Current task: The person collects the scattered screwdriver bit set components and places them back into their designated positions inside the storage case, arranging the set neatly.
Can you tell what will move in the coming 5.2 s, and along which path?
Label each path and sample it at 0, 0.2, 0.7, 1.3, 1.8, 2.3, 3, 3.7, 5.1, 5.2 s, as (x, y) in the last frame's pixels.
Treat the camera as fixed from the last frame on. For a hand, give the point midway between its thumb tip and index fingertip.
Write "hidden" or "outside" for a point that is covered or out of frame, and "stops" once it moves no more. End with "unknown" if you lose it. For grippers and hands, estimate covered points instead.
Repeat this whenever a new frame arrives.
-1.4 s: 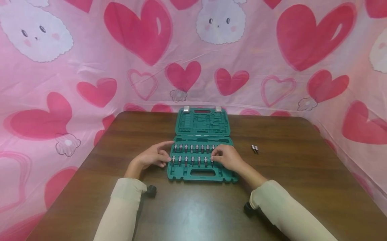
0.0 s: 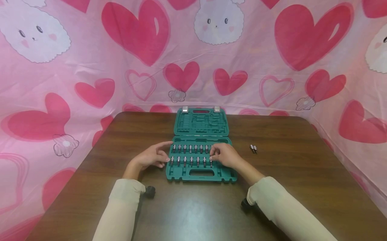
silver and black screwdriver bit socket: (255, 149) (255, 149) (255, 149) (255, 149) (255, 149) (255, 149) (256, 148) (252, 146) (221, 157) (220, 157)
right hand: (211, 158) (211, 158) (220, 151) (238, 144) (248, 142) (255, 145) (257, 149) (253, 147) (220, 158) (219, 158)

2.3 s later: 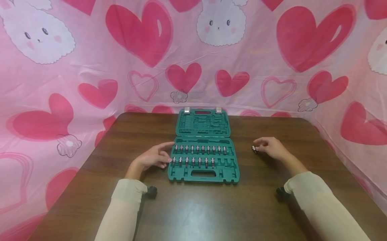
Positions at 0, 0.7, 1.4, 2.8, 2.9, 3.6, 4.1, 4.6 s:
silver and black screwdriver bit socket: (258, 149) (257, 149) (254, 147) (223, 158) (222, 158) (220, 161) stops
right hand: (256, 147) (259, 150) (255, 148) (222, 159) (221, 159) stops

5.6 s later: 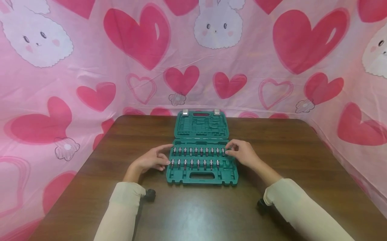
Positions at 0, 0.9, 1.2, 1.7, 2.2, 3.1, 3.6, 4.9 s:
silver and black screwdriver bit socket: hidden hidden hidden (252, 150) (252, 150) (243, 151) (233, 153) (224, 163)
right hand: (227, 151) (245, 147) (249, 148) (251, 151) (252, 151) (243, 152) (233, 154) (224, 162)

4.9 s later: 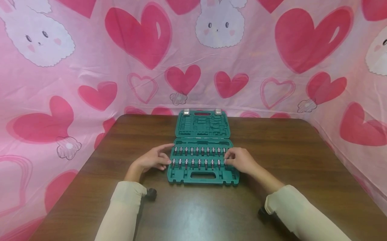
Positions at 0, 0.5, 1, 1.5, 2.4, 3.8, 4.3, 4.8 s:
left hand: (172, 154) (172, 154) (172, 154) (172, 154) (170, 139) (177, 130) (175, 127) (175, 118)
right hand: (225, 162) (226, 162) (226, 161) (229, 157) (232, 138) (228, 131) (229, 128) (231, 123)

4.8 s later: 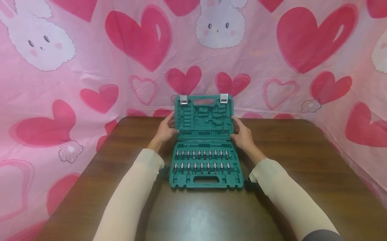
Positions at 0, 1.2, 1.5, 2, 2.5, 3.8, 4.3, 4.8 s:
green plastic tool case: (205, 146) (206, 147) (206, 147) (206, 148) (206, 149) (206, 153) stops
left hand: (176, 120) (176, 101) (176, 101) (175, 105) (176, 110) (175, 125) (176, 133) (177, 146)
right hand: (232, 125) (235, 110) (236, 109) (238, 110) (237, 109) (237, 124) (236, 133) (235, 148)

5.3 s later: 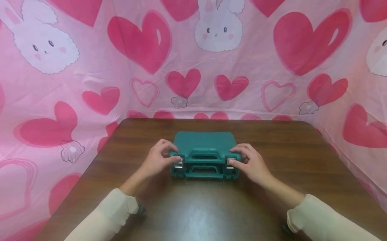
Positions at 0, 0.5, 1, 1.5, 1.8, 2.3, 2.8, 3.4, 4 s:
left hand: (178, 155) (180, 158) (182, 162) (182, 162) (183, 163) stops
right hand: (230, 157) (229, 160) (229, 162) (228, 165) (228, 164) (225, 164) stops

